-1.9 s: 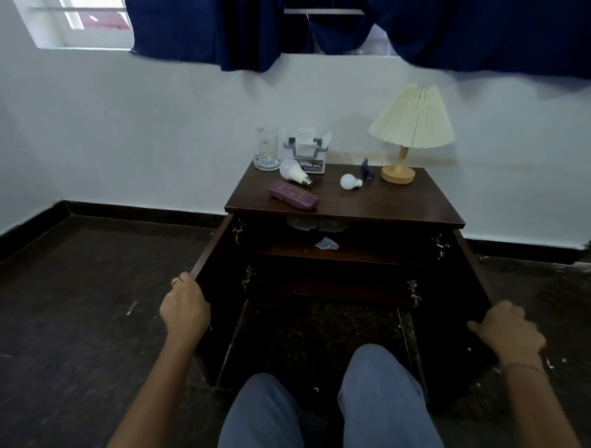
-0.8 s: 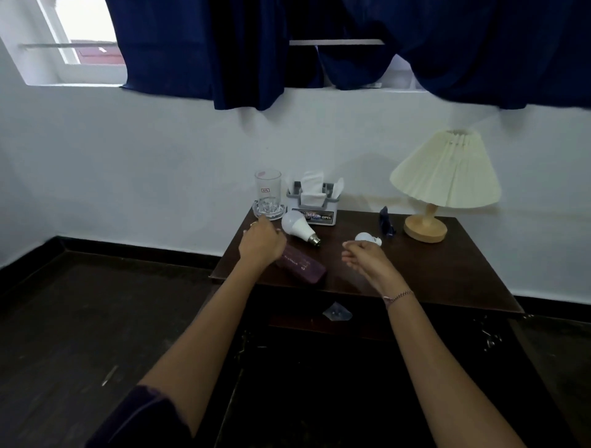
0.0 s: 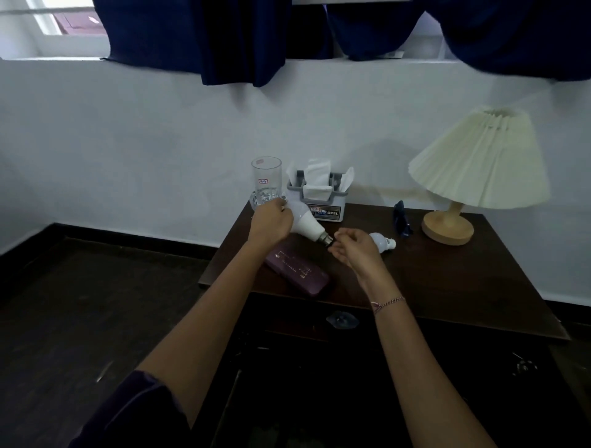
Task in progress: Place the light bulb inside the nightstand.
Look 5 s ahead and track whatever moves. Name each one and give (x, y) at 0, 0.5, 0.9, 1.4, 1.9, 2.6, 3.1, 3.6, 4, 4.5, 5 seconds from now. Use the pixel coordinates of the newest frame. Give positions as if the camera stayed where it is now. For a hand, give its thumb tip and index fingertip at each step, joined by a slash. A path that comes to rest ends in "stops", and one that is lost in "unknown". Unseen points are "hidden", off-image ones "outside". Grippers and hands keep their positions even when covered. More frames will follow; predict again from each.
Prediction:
large white light bulb: (307, 223) (286, 270) (278, 343) (286, 322) (286, 309) stops
small white light bulb: (381, 243) (381, 243) (381, 243) (381, 243) (381, 243) (381, 243) (379, 244) (386, 258) (402, 305) (403, 348) (390, 341)
left hand: (283, 209)/(284, 202) (247, 246)/(245, 267) (247, 318)/(248, 332) (268, 319)/(267, 322) (274, 309)/(272, 304) (362, 316)/(372, 326) (370, 260)/(354, 243) (380, 271)/(385, 255) (387, 318)/(397, 301) (382, 361)/(388, 334) (387, 342)/(392, 342)
right hand: (336, 234)/(335, 231) (337, 279)/(329, 271) (325, 350)/(315, 342) (311, 335)/(307, 325) (309, 329)/(308, 315) (395, 320)/(384, 316) (395, 260)/(394, 245) (403, 272)/(395, 256) (418, 314)/(415, 299) (420, 359)/(420, 346) (402, 349)/(397, 340)

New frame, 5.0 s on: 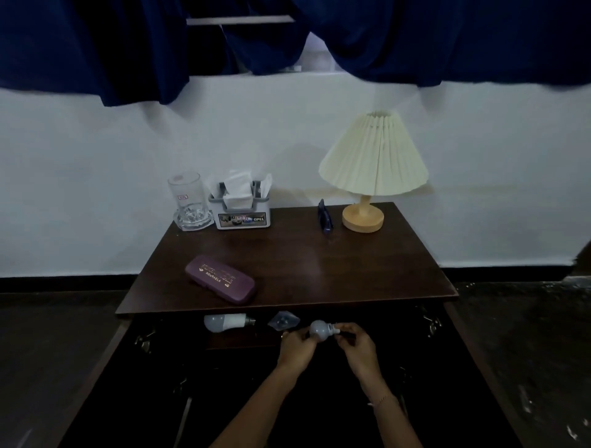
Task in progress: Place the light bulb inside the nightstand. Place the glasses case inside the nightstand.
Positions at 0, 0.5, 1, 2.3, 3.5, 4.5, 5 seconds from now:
small white light bulb: (322, 330) (321, 316) stops
purple glasses case: (221, 279) (221, 279) (221, 279) (216, 277) (258, 270) (272, 263) (271, 261)
dark blue sunglasses: (324, 216) (324, 216) (324, 216) (324, 216) (324, 216) (323, 213) (316, 234)
left hand: (321, 332)/(327, 331) (318, 314)/(315, 312) (274, 348)/(290, 351) (195, 288)/(190, 255) (252, 276)/(248, 258) (255, 285)/(234, 242) (256, 287)/(235, 243)
right hand: (337, 336)/(332, 328) (333, 319)/(330, 317) (340, 348)/(336, 337) (224, 303)/(229, 273) (269, 274)/(272, 255) (314, 229)/(316, 223) (325, 253)/(322, 242)

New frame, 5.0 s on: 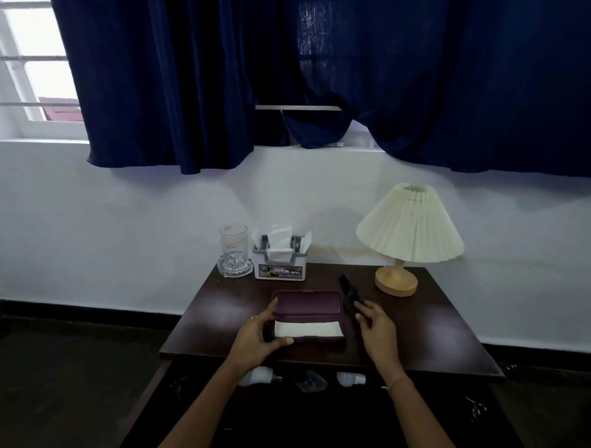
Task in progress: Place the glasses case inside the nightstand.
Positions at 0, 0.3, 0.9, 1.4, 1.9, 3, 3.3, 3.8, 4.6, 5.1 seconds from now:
purple glasses case: (308, 316) (308, 316) (306, 315) (304, 313) (309, 314) (310, 314) (308, 315) (309, 317) (329, 402) (332, 401)
dark blue sunglasses: (350, 293) (345, 287) (319, 301) (305, 326) (312, 329) hidden hidden hidden hidden hidden
left hand: (293, 341)/(275, 294) (292, 339)/(277, 296) (292, 335)/(272, 290) (291, 334)/(271, 292) (293, 333)/(278, 295) (284, 323)/(279, 299) (281, 324)/(278, 303) (282, 323)/(279, 305) (297, 415)/(292, 389) (305, 408)/(304, 387)
right hand: (360, 313)/(357, 301) (359, 313)/(349, 298) (348, 313)/(341, 307) (337, 324)/(324, 321) (324, 325)/(335, 294) (333, 328)/(333, 304) (332, 329)/(333, 304) (333, 327)/(334, 307) (354, 414)/(359, 391) (357, 414)/(353, 395)

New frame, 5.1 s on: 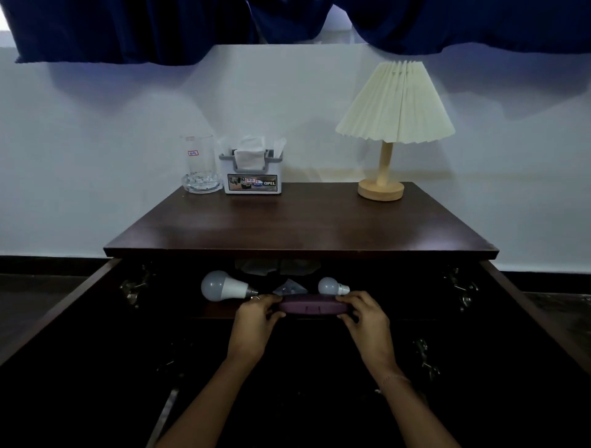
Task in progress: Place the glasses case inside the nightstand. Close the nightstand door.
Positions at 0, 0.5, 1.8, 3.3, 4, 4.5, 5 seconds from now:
purple glasses case: (312, 305) (305, 293) (305, 270) (305, 270) (305, 270) hidden hidden
left dark wooden nightstand door: (78, 369) (78, 369) (78, 369) (119, 387) (180, 350) (208, 318) (203, 306)
right dark wooden nightstand door: (522, 369) (522, 369) (522, 369) (461, 366) (427, 328) (384, 309) (398, 299)
left hand: (282, 315)/(282, 295) (277, 300)/(276, 285) (107, 345)/(115, 289) (92, 406)/outside (231, 342)/(224, 375) (268, 281)/(269, 307) (280, 294)/(289, 289)
right hand: (339, 318)/(334, 298) (336, 306)/(328, 288) (422, 344)/(435, 290) (453, 395)/(477, 432) (364, 333)/(372, 378) (328, 281)/(330, 318) (318, 281)/(305, 293)

